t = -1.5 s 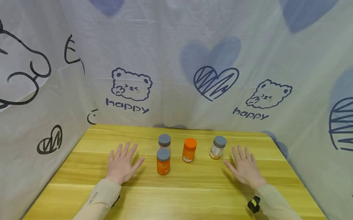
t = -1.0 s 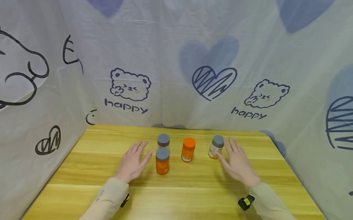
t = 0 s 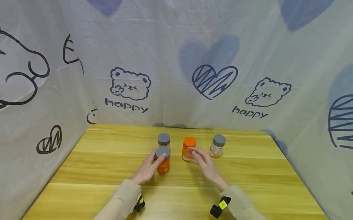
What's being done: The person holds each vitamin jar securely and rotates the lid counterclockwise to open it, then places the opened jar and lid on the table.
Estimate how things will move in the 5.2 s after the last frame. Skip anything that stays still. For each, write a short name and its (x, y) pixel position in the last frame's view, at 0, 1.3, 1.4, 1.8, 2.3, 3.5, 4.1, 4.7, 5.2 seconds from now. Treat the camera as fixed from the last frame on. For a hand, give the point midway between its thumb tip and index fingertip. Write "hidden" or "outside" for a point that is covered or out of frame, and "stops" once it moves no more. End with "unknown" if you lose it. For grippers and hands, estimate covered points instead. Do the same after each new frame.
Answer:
orange vitamin jar with gray lid: (163, 161) (169, 166) (170, 167) (175, 167) (179, 168) (179, 167) (179, 170) stops
left hand: (163, 149) (173, 162) (173, 164) (175, 166) (176, 167) (177, 164) (174, 167) (176, 170) (177, 171)
right hand: (189, 148) (185, 154) (185, 153) (184, 152) (183, 151) (180, 155) (181, 159) stops

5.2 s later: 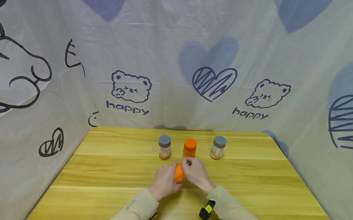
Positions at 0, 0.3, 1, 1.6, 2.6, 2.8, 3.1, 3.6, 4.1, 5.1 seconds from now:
right hand: (182, 161) (181, 162) (181, 164) (178, 164) (176, 164) (176, 164) (177, 164) (177, 165) (177, 166) (176, 168)

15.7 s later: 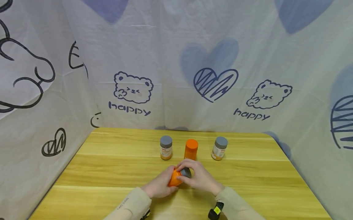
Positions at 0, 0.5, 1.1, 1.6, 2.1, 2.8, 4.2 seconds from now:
right hand: (175, 171) (175, 172) (175, 172) (176, 171) (176, 164) (183, 158) (178, 167)

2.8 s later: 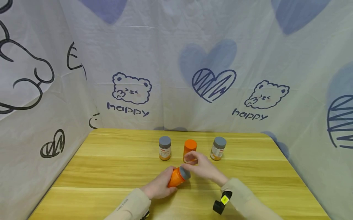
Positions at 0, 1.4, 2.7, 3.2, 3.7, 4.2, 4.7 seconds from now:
right hand: (182, 159) (177, 168) stops

